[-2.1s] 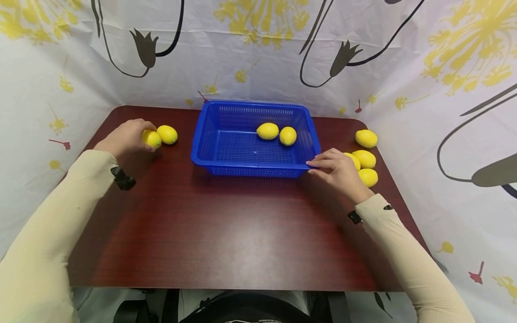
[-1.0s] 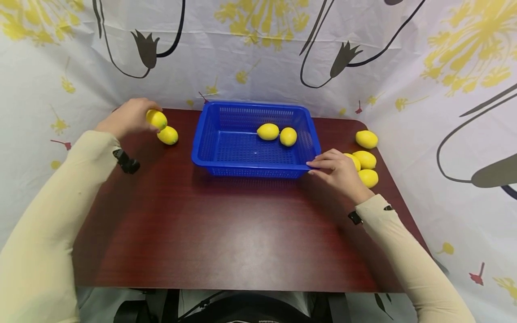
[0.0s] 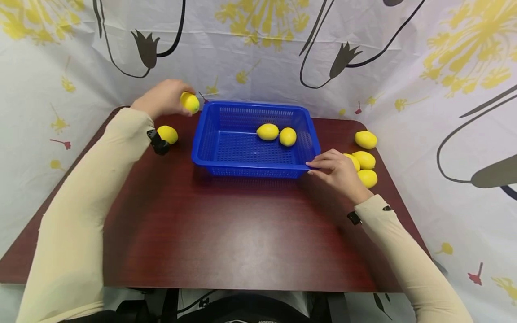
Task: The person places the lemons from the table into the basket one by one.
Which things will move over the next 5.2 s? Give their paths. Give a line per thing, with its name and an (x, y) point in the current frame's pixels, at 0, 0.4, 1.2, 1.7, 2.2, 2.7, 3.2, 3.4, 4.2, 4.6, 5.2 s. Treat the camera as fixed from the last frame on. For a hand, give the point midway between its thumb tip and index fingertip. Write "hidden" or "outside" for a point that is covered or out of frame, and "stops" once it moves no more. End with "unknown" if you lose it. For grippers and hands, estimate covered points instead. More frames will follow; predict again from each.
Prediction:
yellow lemon: (189, 102) (205, 101) (234, 105) (240, 107) (244, 109) (247, 110) (250, 111) (250, 113) (254, 120) (253, 124) (253, 128)
left hand: (198, 104) (214, 103) (240, 107) (248, 109) (251, 111) (255, 112) (258, 113) (258, 115) (262, 122) (261, 126) (261, 130)

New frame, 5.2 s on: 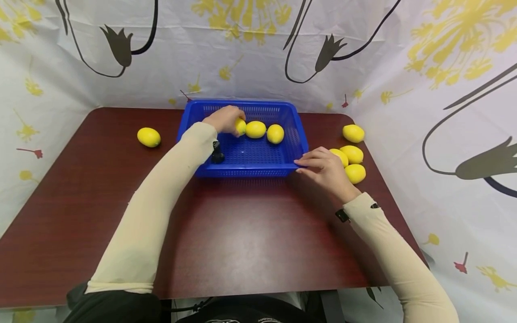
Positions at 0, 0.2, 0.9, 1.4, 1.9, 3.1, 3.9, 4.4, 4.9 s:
left hand: (247, 128) (248, 130) (248, 133) (248, 134) (246, 132) (241, 118) (229, 110) (203, 103) (186, 103)

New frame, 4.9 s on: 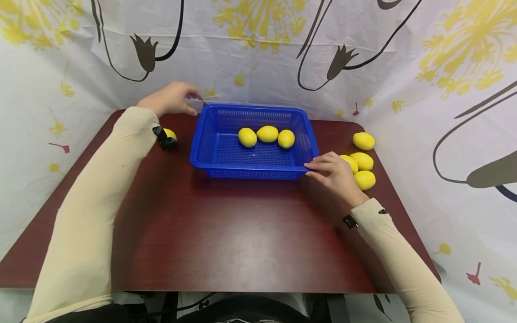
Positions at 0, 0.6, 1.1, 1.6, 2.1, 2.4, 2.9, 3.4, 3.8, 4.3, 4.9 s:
yellow lemon: (167, 137) (167, 137) (167, 137) (167, 137) (166, 138) (167, 138) (168, 141) (167, 141) (168, 139) (167, 129) (167, 121)
left hand: (204, 106) (183, 111) (173, 117) (171, 130) (174, 137) (175, 139) (177, 141) (175, 142) (175, 139) (175, 130) (176, 123)

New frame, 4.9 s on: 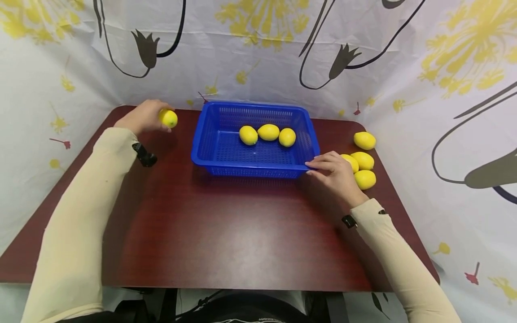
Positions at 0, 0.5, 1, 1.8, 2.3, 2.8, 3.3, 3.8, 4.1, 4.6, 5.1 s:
yellow lemon: (168, 118) (174, 113) (182, 110) (197, 104) (209, 103) (220, 103) (226, 107) (232, 113) (235, 117) (235, 126) (234, 131)
left hand: (177, 120) (182, 115) (192, 112) (206, 107) (217, 105) (227, 106) (234, 111) (239, 115) (241, 120) (241, 128) (241, 132)

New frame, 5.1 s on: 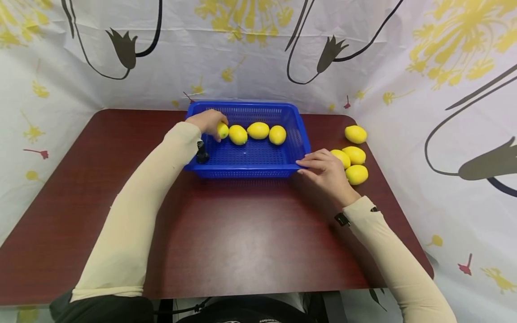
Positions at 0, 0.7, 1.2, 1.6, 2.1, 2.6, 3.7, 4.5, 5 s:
yellow lemon: (221, 131) (221, 133) (221, 134) (219, 137) (210, 151) stops
left hand: (229, 132) (228, 135) (228, 135) (229, 132) (226, 119) (218, 115) (190, 159) (193, 169) (193, 170)
right hand: (303, 167) (303, 167) (303, 167) (303, 167) (302, 167) (302, 167) (301, 168) (323, 156) (345, 155)

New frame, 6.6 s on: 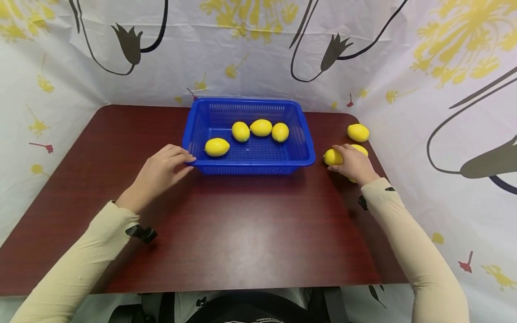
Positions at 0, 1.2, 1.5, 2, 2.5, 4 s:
yellow lemon: (334, 157) (329, 159) (329, 159) (333, 157) (337, 145) (325, 121)
right hand: (336, 157) (329, 158) (330, 159) (333, 157) (336, 148) (324, 125)

